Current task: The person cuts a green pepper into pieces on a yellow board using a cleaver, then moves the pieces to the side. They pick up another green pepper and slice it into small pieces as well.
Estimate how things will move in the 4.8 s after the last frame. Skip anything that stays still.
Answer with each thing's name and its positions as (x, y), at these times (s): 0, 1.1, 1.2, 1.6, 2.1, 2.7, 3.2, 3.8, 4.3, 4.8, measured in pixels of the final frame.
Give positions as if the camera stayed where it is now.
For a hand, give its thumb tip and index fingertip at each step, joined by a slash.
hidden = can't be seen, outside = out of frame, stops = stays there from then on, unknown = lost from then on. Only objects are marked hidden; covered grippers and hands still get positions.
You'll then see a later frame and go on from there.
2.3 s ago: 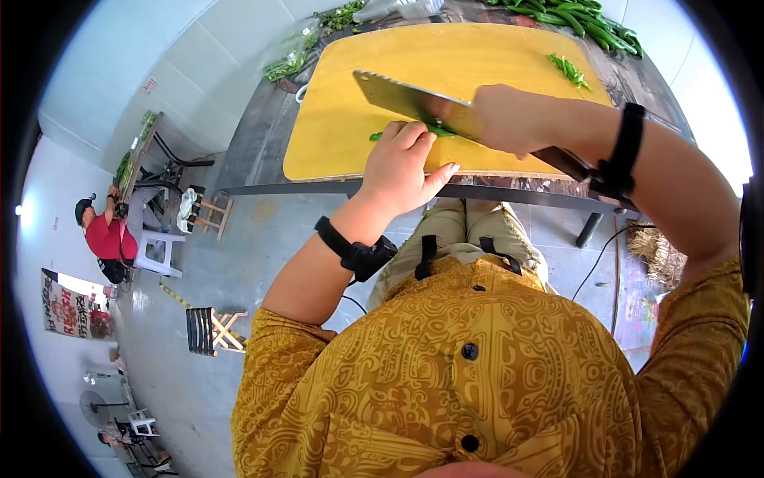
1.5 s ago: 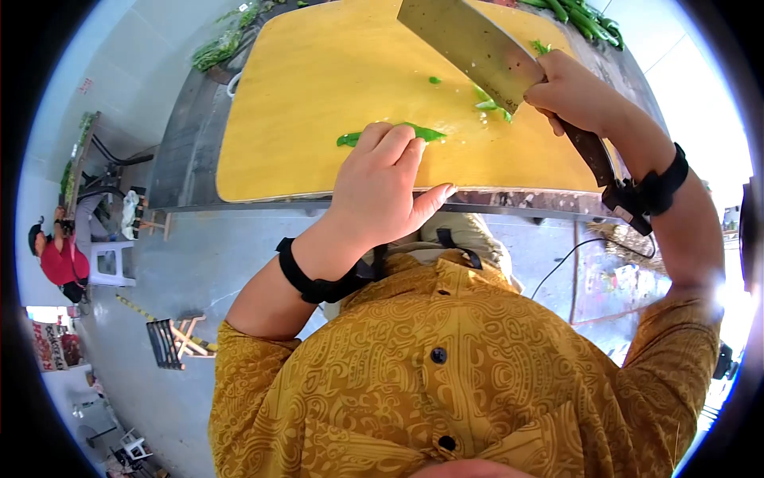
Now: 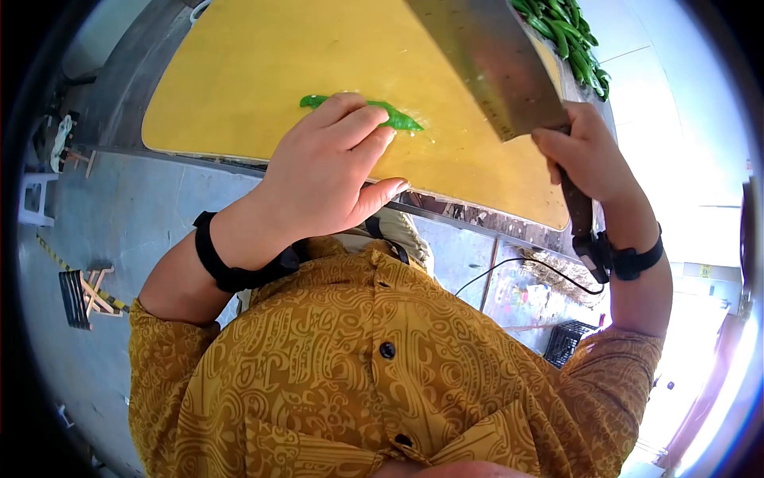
steel cleaver with dark handle: (507, 78) (402, 86) (400, 88) (396, 84) (406, 82) (441, 86) (418, 92) (394, 77) (427, 62) (406, 80)
left hand: (387, 183)/(392, 131) (374, 186)/(371, 124) (374, 186)/(371, 123) (384, 181)/(371, 131) (386, 174)/(385, 125) (391, 189)/(398, 130) (392, 189)/(398, 127) (391, 192)/(389, 125) (390, 188)/(395, 129) (389, 193)/(387, 134)
right hand: (536, 134)/(536, 141) (488, 154)/(504, 162) (486, 154)/(501, 162) (472, 145)/(479, 149) (473, 137)/(483, 139) (505, 162)/(514, 169) (493, 159)/(498, 164) (467, 146)/(481, 160) (470, 127)/(455, 132) (472, 158)/(491, 172)

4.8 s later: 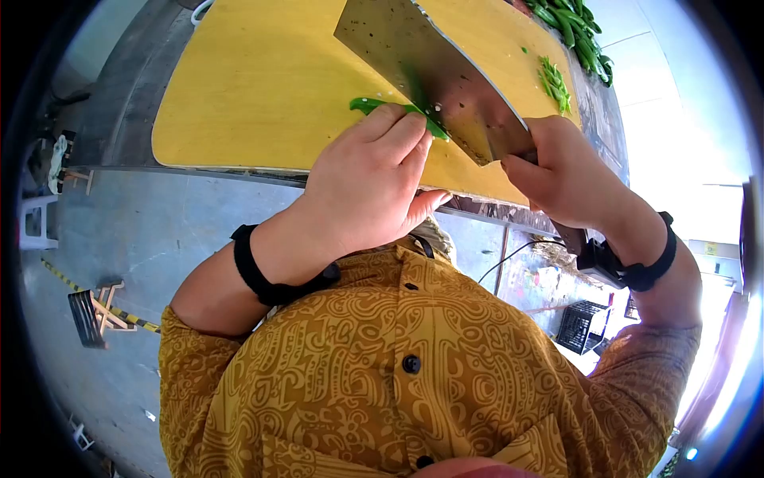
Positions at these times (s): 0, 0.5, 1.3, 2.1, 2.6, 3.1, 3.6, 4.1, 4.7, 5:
steel cleaver with dark handle: (444, 84) (427, 76) (557, 90) (591, 130) (592, 140) (589, 144) (589, 142) (592, 136) (595, 124) (588, 121)
left hand: (429, 197)/(428, 139) (431, 199)/(426, 132) (435, 188)/(436, 136) (393, 144)/(410, 113) (391, 122)/(411, 107) (396, 104)/(396, 36) (344, 121)/(317, 45) (337, 116)/(334, 74) (281, 89)/outside (264, 84)/(226, 22)
right hand: (513, 163)/(528, 175) (497, 144)/(511, 155) (556, 142)/(555, 162) (561, 181)/(554, 188) (563, 187)/(553, 188) (566, 192)/(557, 188) (568, 189)/(553, 184) (563, 184)/(555, 186) (561, 185)/(551, 184) (558, 184)/(552, 160)

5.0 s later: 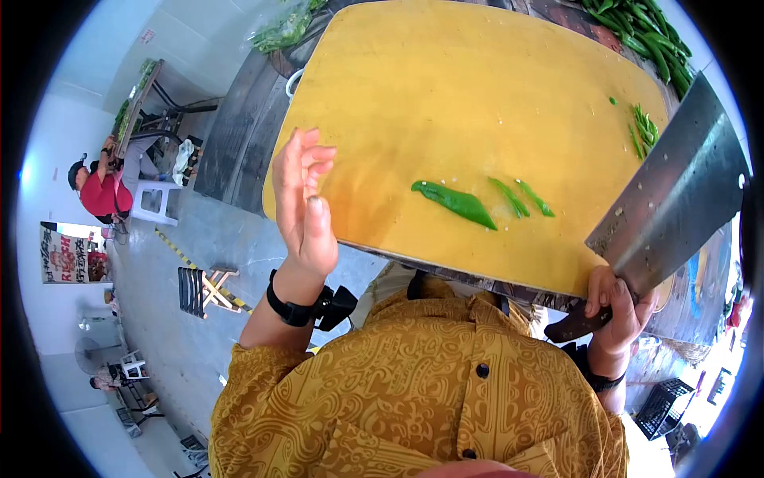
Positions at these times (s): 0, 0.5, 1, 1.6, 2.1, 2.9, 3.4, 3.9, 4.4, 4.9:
steel cleaver with dark handle: (665, 203) (662, 201) (666, 197) (671, 201) (668, 204) (669, 209) (670, 208) (663, 206) (658, 206) (585, 182)
left hand: (316, 201)/(291, 132) (310, 220)/(305, 137) (329, 204)/(285, 138) (368, 198)/(336, 134) (386, 198)/(377, 159) (379, 190)/(348, 132) (377, 191)/(355, 134) (267, 204)/(211, 161) (438, 266)/(439, 239) (159, 263)/(107, 240)
right hand: (617, 283)/(618, 252) (617, 282)/(620, 248) (617, 279)/(613, 269) (618, 280)/(608, 289) (616, 282)/(607, 287) (617, 283)/(608, 290) (617, 283)/(609, 286) (617, 280)/(607, 280) (624, 293)/(614, 308) (593, 291)/(593, 289)

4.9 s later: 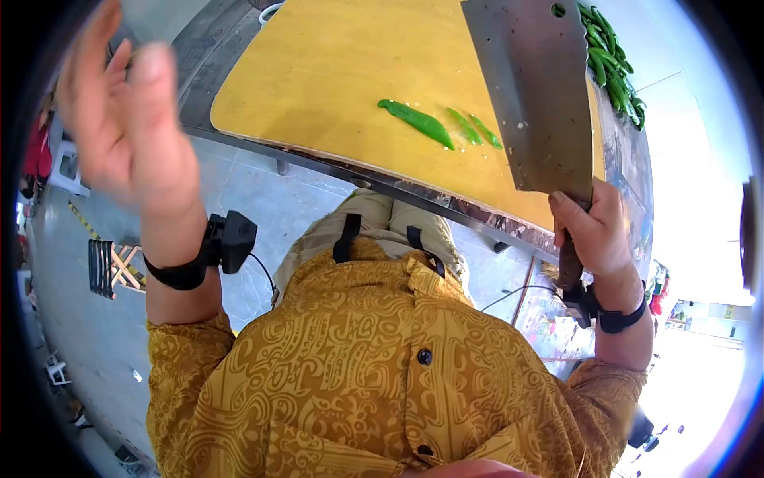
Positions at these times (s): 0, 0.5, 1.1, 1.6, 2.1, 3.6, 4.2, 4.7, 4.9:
steel cleaver with dark handle: (540, 108) (491, 119) (471, 123) (487, 118) (515, 125) (541, 138) (590, 107) (572, 106) (588, 113)
green pepper: (418, 122) (427, 128) (424, 139) (422, 136) (422, 122) (358, 85) (436, 134) (448, 132) (442, 130)
right hand: (552, 194)/(549, 198) (531, 200)/(537, 211) (520, 200)/(530, 210) (534, 196)/(541, 211) (550, 203)/(553, 220) (562, 186)/(567, 201) (596, 136)/(600, 144) (584, 137)/(585, 143) (598, 146)/(599, 150)

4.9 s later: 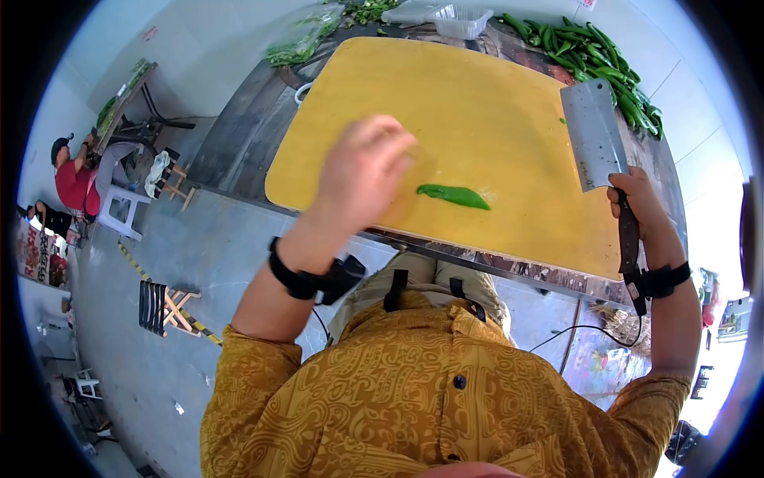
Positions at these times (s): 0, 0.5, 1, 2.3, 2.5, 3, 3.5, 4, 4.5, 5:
steel cleaver with dark handle: (596, 143) (579, 138) (551, 162) (481, 177) (475, 177) (480, 156) (475, 172) (462, 173) (477, 151) (466, 167)
green pepper: (455, 196) (455, 196) (467, 197) (450, 192) (447, 190) (444, 193) stops
left hand: (405, 162)/(409, 143) (421, 201)/(421, 170) (461, 239)/(460, 195) (457, 255)/(455, 203) (455, 255)/(452, 205) (453, 250)/(450, 205) (452, 252)/(442, 215) (450, 253)/(448, 207) stops
right hand: (610, 174)/(612, 178) (598, 185)/(600, 197) (571, 220)/(577, 234) (537, 238)/(548, 242) (534, 235)/(545, 238) (516, 207)/(519, 215) (523, 230)/(531, 239) (511, 230)/(525, 234) (501, 193)/(514, 210) (509, 223)/(516, 236)

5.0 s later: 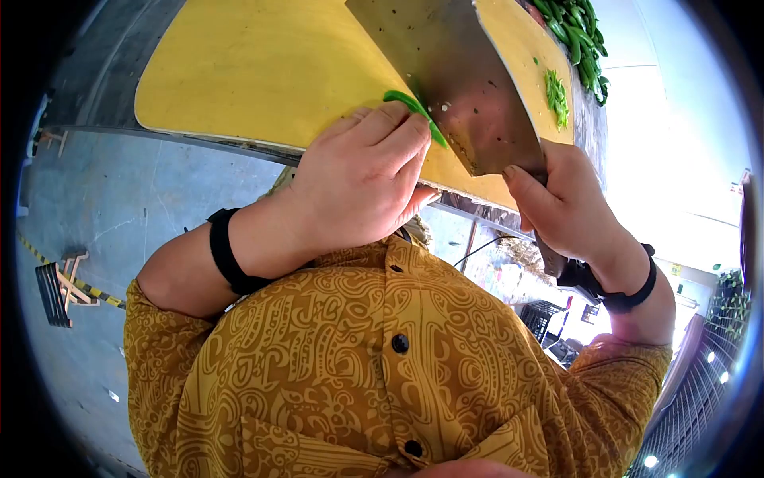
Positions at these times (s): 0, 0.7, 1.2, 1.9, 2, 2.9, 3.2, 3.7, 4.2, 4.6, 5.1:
steel cleaver with dark handle: (468, 90) (467, 75) (452, 84) (458, 68) (466, 68) (419, 60) (464, 65) (451, 75) (416, 72) (465, 69) (432, 58)
green pepper: (418, 111) (415, 108) (415, 108) (411, 106) (411, 106) (403, 104) (411, 111) (419, 115) (404, 111) (408, 110) (412, 117)
left hand: (413, 193)/(424, 136) (411, 190)/(422, 134) (413, 187)/(423, 135) (408, 190)/(423, 138) (408, 188)/(422, 139) (413, 188)/(421, 136) (406, 192)/(419, 143) (392, 173)/(400, 129) (391, 170)/(394, 123) (387, 171)/(394, 128) (349, 138)/(328, 123)
right hand: (518, 179)/(520, 194) (496, 143)/(488, 156) (507, 163)/(514, 179) (491, 131)/(465, 129) (499, 131)/(473, 131) (478, 140)/(477, 149) (490, 131)/(464, 130) (499, 153)/(507, 162) (488, 151)/(505, 168) (491, 136)/(492, 159) (499, 139)/(514, 148)

